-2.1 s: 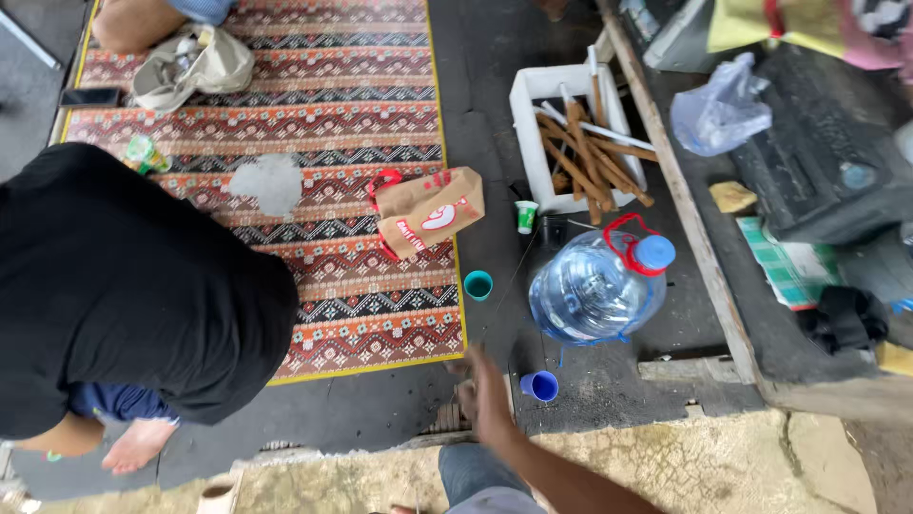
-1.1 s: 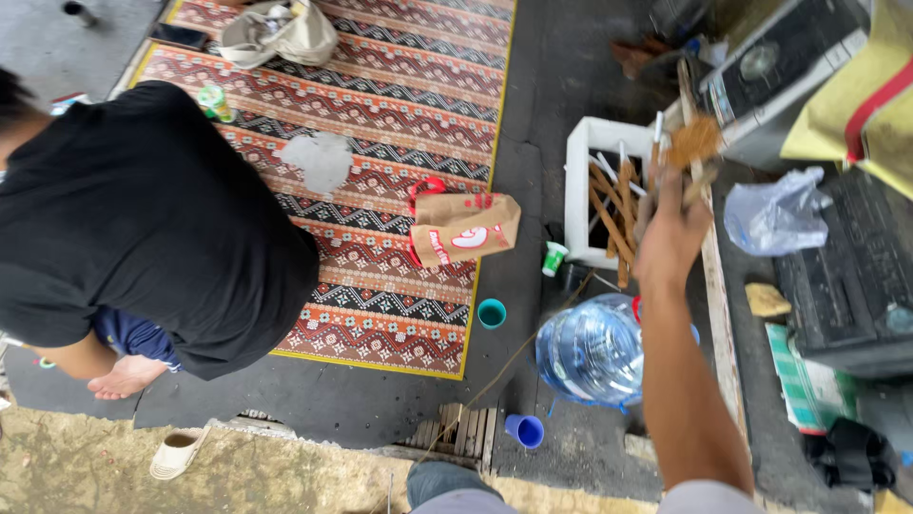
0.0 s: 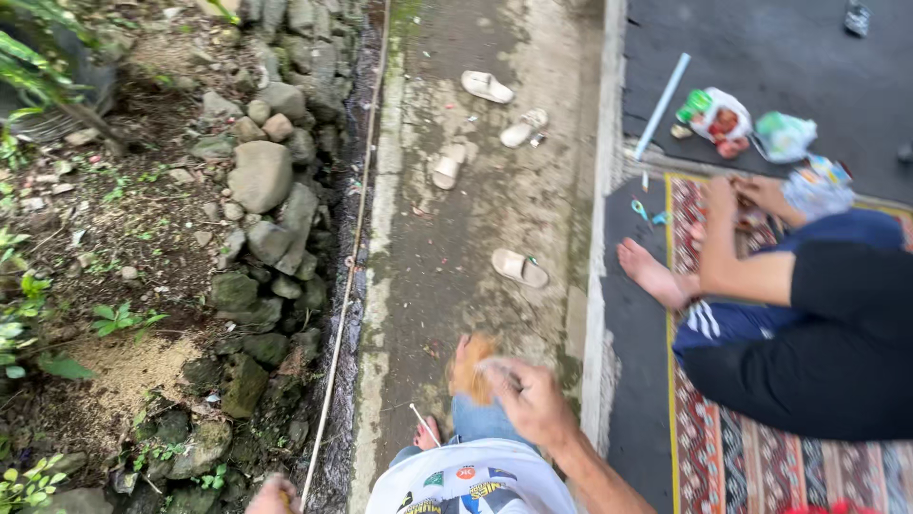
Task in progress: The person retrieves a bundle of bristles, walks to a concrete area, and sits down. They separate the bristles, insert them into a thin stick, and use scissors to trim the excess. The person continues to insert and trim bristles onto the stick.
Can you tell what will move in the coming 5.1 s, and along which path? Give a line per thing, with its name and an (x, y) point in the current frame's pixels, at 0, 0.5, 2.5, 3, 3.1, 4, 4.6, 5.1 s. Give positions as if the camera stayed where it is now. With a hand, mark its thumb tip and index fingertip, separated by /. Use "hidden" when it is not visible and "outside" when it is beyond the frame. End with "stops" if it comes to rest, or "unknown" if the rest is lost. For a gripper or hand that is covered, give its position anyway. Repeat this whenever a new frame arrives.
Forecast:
large brown coconut fiber bundle: (472, 368) (440, 165) outside outside outside outside outside outside
short thin stick: hidden (466, 154) outside outside outside hidden hidden outside
left hand: (281, 457)/(291, 474) (362, 305)/(370, 317) outside outside outside outside outside outside
right hand: (492, 375)/(482, 371) (460, 160)/(454, 158) outside outside outside outside outside outside

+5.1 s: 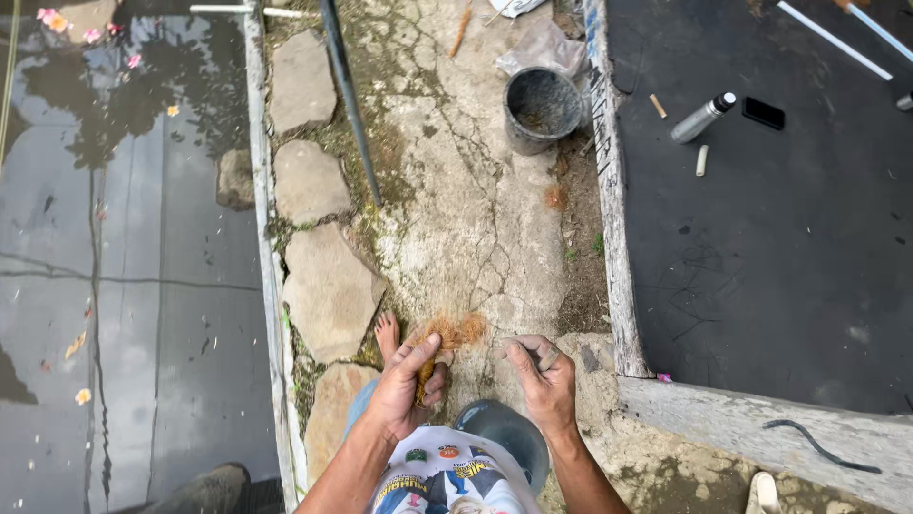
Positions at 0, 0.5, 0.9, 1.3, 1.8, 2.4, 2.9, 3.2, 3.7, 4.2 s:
large brown coconut fiber bundle: (455, 333) (462, 165) (498, 37) outside outside outside outside outside outside outside
short thin stick: (516, 347) hidden hidden hidden outside outside outside outside outside outside
spool of yellow thread: (424, 377) (436, 189) (481, 57) outside outside outside outside outside outside outside
left hand: (432, 339)/(438, 339) (454, 161)/(458, 176) (496, 33)/(496, 43) outside outside outside outside outside outside outside
right hand: (512, 348)/(503, 345) (487, 180)/(477, 179) (530, 65)/(520, 71) outside outside outside outside outside outside outside

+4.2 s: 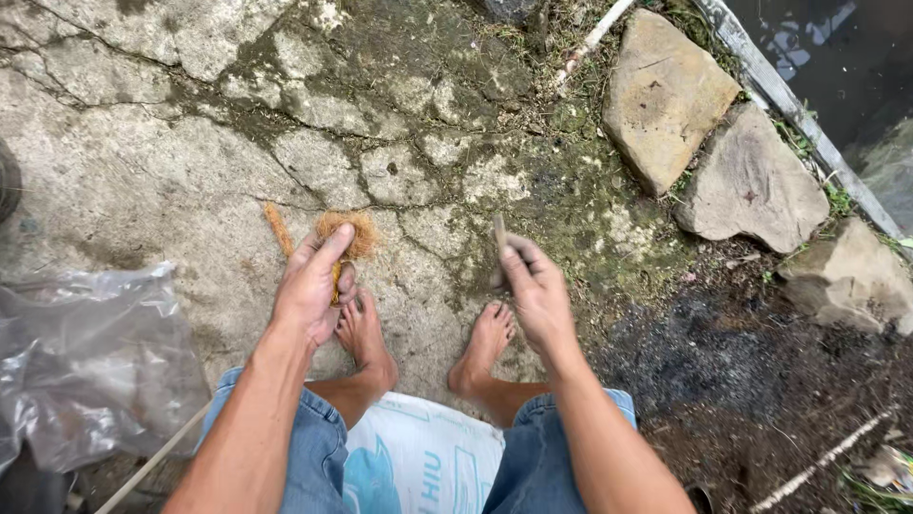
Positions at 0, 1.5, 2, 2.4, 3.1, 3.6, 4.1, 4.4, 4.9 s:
large brown coconut fiber bundle: (347, 233) (244, 341) (372, 241) (436, 237) (446, 229) (442, 232) (409, 244) (401, 247) (384, 252)
short thin stick: (501, 243) (412, 310) (419, 312) stops
spool of yellow thread: (337, 280) hidden hidden hidden (365, 265) (322, 258) (267, 258) (302, 291) (330, 285)
left hand: (348, 226)/(348, 218) (251, 302)/(256, 290) (382, 207)/(388, 204) (425, 231)/(431, 193) (402, 259)/(409, 253) (352, 244)/(357, 250) (300, 238)/(312, 241) (340, 285)/(352, 289) (371, 278)/(359, 280)
right hand: (503, 246)/(493, 232) (395, 310)/(400, 302) (461, 222)/(476, 169) (453, 238)/(455, 203) (452, 248)/(469, 228) (452, 236)/(476, 185) (429, 255)/(433, 214) (424, 249)/(424, 228) (411, 264)/(427, 236)

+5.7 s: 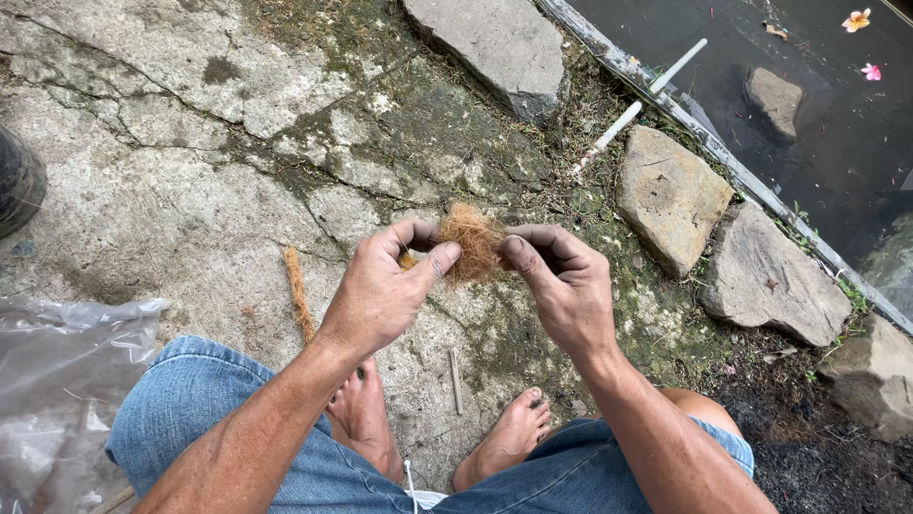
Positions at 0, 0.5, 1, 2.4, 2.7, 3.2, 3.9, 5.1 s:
large brown coconut fiber bundle: (469, 241) (399, 196) (339, 159) hidden (226, 253) stops
small brown coconut fiber tuft: hidden hidden hidden (443, 302) (443, 302) (443, 302) (508, 288) (640, 191)
spool of yellow thread: (408, 261) (346, 231) hidden hidden (391, 275) (450, 317) hidden hidden
left hand: (453, 250)/(449, 250) (382, 203)/(378, 211) (317, 174)/(311, 175) (235, 202)/(224, 199) (413, 281)/(418, 253) (492, 321)/(456, 258) (500, 323)/(507, 318) (402, 237)/(421, 263)
right hand: (511, 251)/(506, 238) (502, 293)/(501, 277) (491, 347)/(488, 330) (501, 325)/(500, 313) (515, 284)/(506, 276) (550, 265)/(533, 265) (509, 269)/(525, 225) (635, 205)/(628, 182)

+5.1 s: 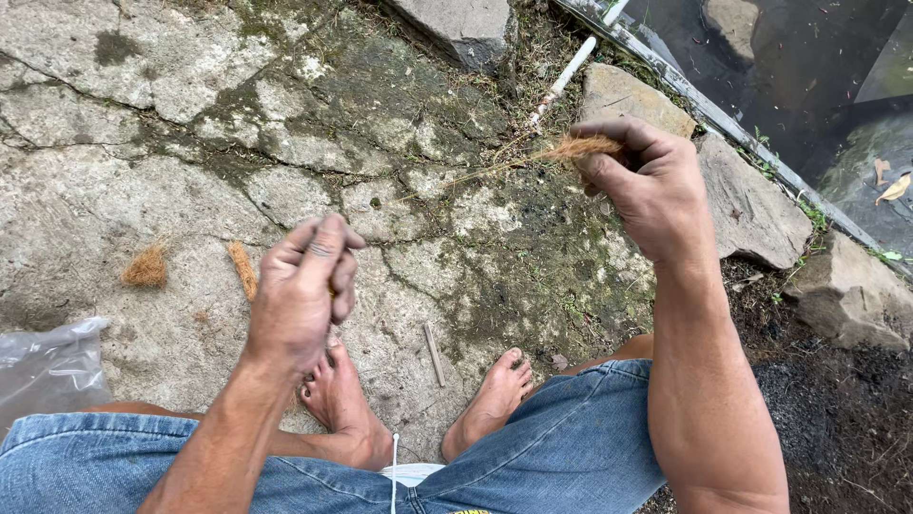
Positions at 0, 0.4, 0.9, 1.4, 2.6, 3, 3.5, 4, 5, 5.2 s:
small brown coconut fiber tuft: (578, 147) (584, 153) (417, 234) (177, 353) (209, 329) stops
spool of yellow thread: hidden (145, 258) (35, 264) hidden (335, 262) (376, 251) (393, 231) (404, 214) (166, 153) (46, 100)
left hand: (331, 225)/(358, 250) (67, 170)/(133, 195) (8, 167)/(67, 196) (84, 159)/(135, 173) (331, 194)/(377, 201) (372, 232)/(397, 210) (389, 229)/(398, 194) (370, 217)/(374, 197) (127, 161)/(142, 154) (48, 140)/(86, 110)
right hand: (586, 158)/(577, 132) (586, 165)/(581, 156) (409, 245)/(427, 254) (202, 370)/(202, 298) (409, 258)/(390, 238) (427, 254)/(422, 234) (427, 258)/(431, 253) (420, 280)/(408, 261) (510, 247)/(516, 252) (510, 243)/(517, 248)

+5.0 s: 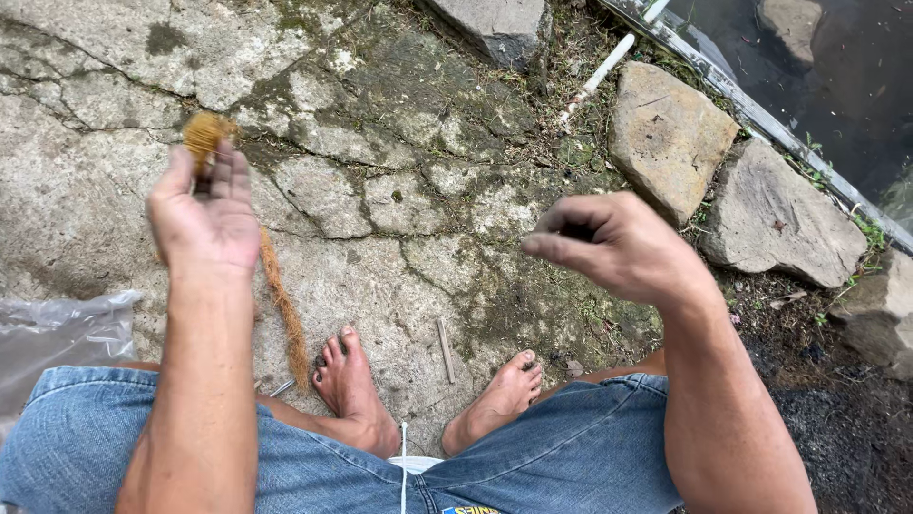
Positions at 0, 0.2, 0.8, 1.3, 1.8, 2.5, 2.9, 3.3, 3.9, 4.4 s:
spool of yellow thread: (207, 140) (98, 84) (345, 213) (320, 172) (330, 150) (402, 196) (431, 241) (447, 296) stops
left hand: (171, 145)/(185, 140) (98, 121)/(133, 94) (346, 218)/(338, 211) (324, 180)/(306, 169) (283, 155)/(304, 153) (364, 203)/(372, 191) (421, 254)/(415, 245) (423, 296)/(429, 281) (419, 294)/(419, 287) (421, 285)/(422, 284)
right hand: (532, 247)/(538, 253) (532, 244)/(540, 250) (574, 165)/(582, 180) (553, 217)/(541, 225) (437, 275)/(443, 295) (431, 275)/(435, 292) (440, 278)/(449, 293) (449, 257)/(462, 270) (458, 252)/(465, 272) (459, 239)/(462, 255)

